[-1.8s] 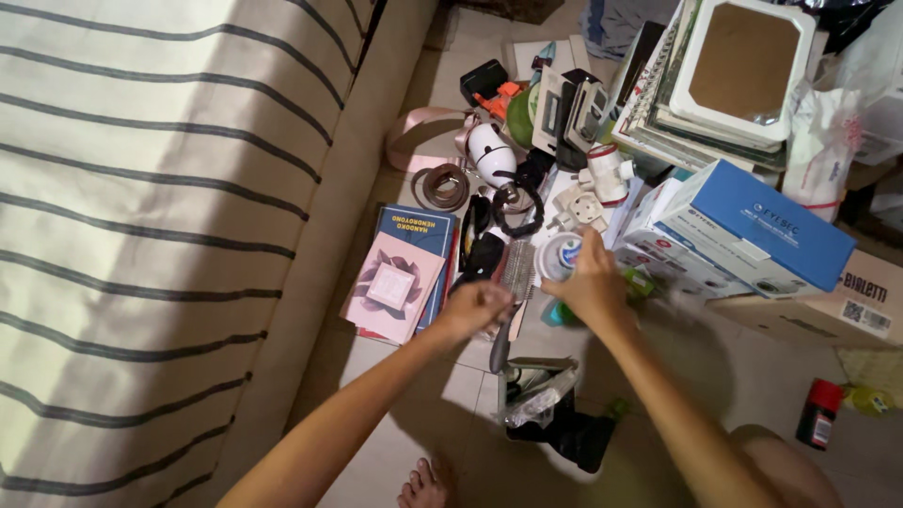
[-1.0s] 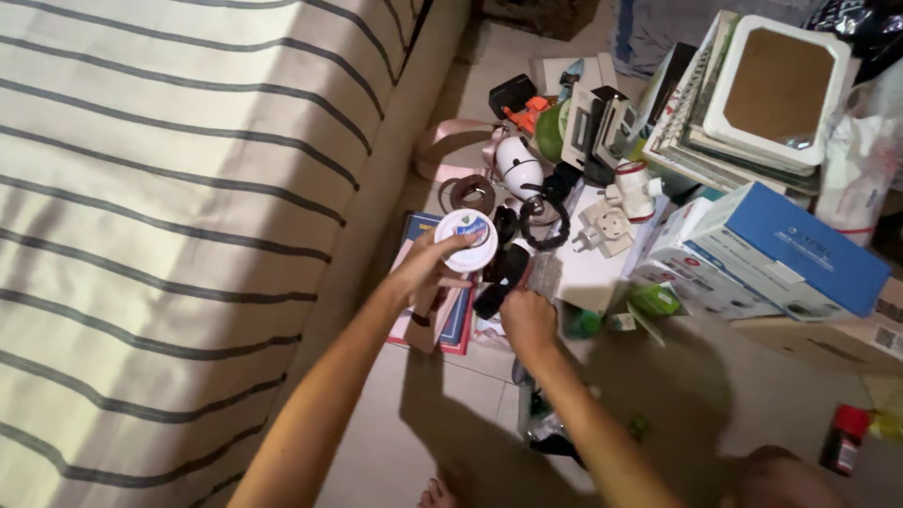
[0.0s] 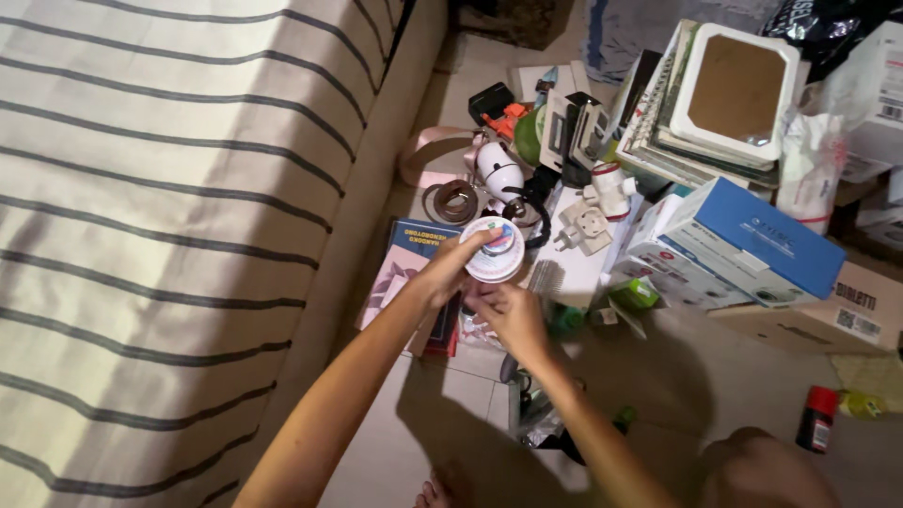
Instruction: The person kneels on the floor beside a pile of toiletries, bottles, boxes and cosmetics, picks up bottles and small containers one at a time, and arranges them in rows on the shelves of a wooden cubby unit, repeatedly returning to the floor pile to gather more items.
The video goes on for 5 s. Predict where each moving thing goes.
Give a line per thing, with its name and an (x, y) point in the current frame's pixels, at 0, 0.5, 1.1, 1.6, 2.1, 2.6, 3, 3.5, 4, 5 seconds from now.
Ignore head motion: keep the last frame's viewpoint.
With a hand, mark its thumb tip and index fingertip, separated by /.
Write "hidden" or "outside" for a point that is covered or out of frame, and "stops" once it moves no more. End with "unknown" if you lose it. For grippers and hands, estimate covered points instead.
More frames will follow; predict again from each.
white round tub with small jar on top: (492, 248) (489, 257) (517, 260) (549, 252) (556, 259) (546, 256) (532, 263) (532, 264) (529, 265) (560, 258)
dark-handled hairbrush: (528, 313) (524, 317) (514, 339) (536, 315) (544, 320) (530, 317) (515, 322) (514, 324) (510, 325) (532, 315)
small lime green box: (635, 295) (635, 295) (635, 295) (635, 295) (616, 301) (606, 375) (608, 323) hidden hidden hidden
small white box: (605, 316) (605, 316) (605, 316) (605, 316) (605, 316) (605, 316) (599, 318) (588, 336) (574, 338) (566, 334)
left hand: (494, 232)/(506, 240) (494, 242)/(501, 250) (515, 244)/(520, 258) (540, 232)/(548, 244) (549, 239)/(557, 247) (538, 237)/(545, 248) (524, 243)/(534, 247) (525, 246)/(534, 251) (522, 247)/(533, 248) (556, 238)/(557, 251)
right hand: (473, 299)/(483, 295) (511, 297)/(561, 255) (495, 287)/(527, 247) (545, 314)/(581, 277) (612, 313)/(629, 292) (598, 383)/(622, 363) (601, 337)/(619, 306) (567, 345)/(595, 311) (533, 345)/(576, 303) (542, 337)/(558, 307)

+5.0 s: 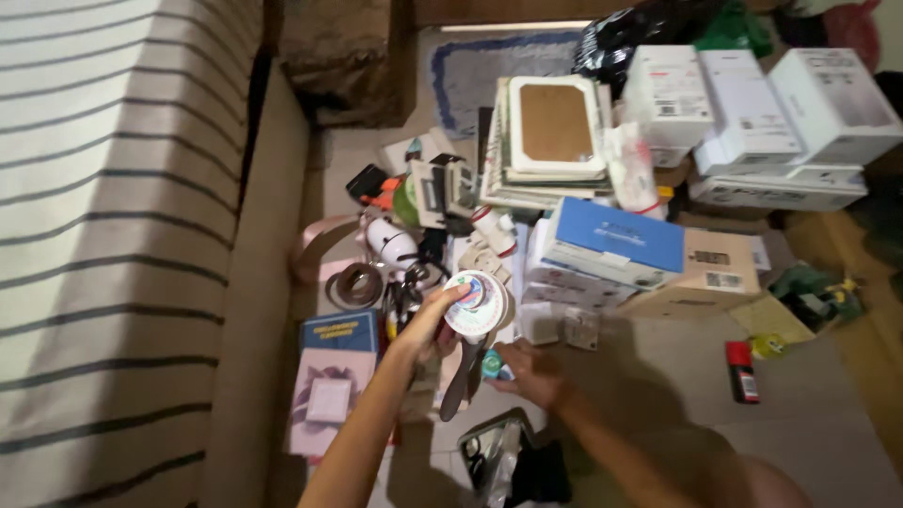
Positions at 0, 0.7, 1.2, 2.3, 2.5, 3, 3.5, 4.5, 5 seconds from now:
white round tub with small jar on top: (476, 302) (636, 163) hidden hidden hidden hidden hidden hidden hidden
dark-handled hairbrush: (463, 367) (585, 277) hidden hidden hidden hidden hidden hidden hidden
teal bottle with green cap: (492, 365) (760, 233) hidden hidden hidden hidden hidden hidden hidden
small white box: (506, 373) (786, 267) hidden hidden hidden hidden hidden hidden hidden
left hand: (464, 285)/(471, 295) (634, 123)/(636, 156) unknown
right hand: (491, 382)/(496, 347) (685, 302)/(721, 227) unknown

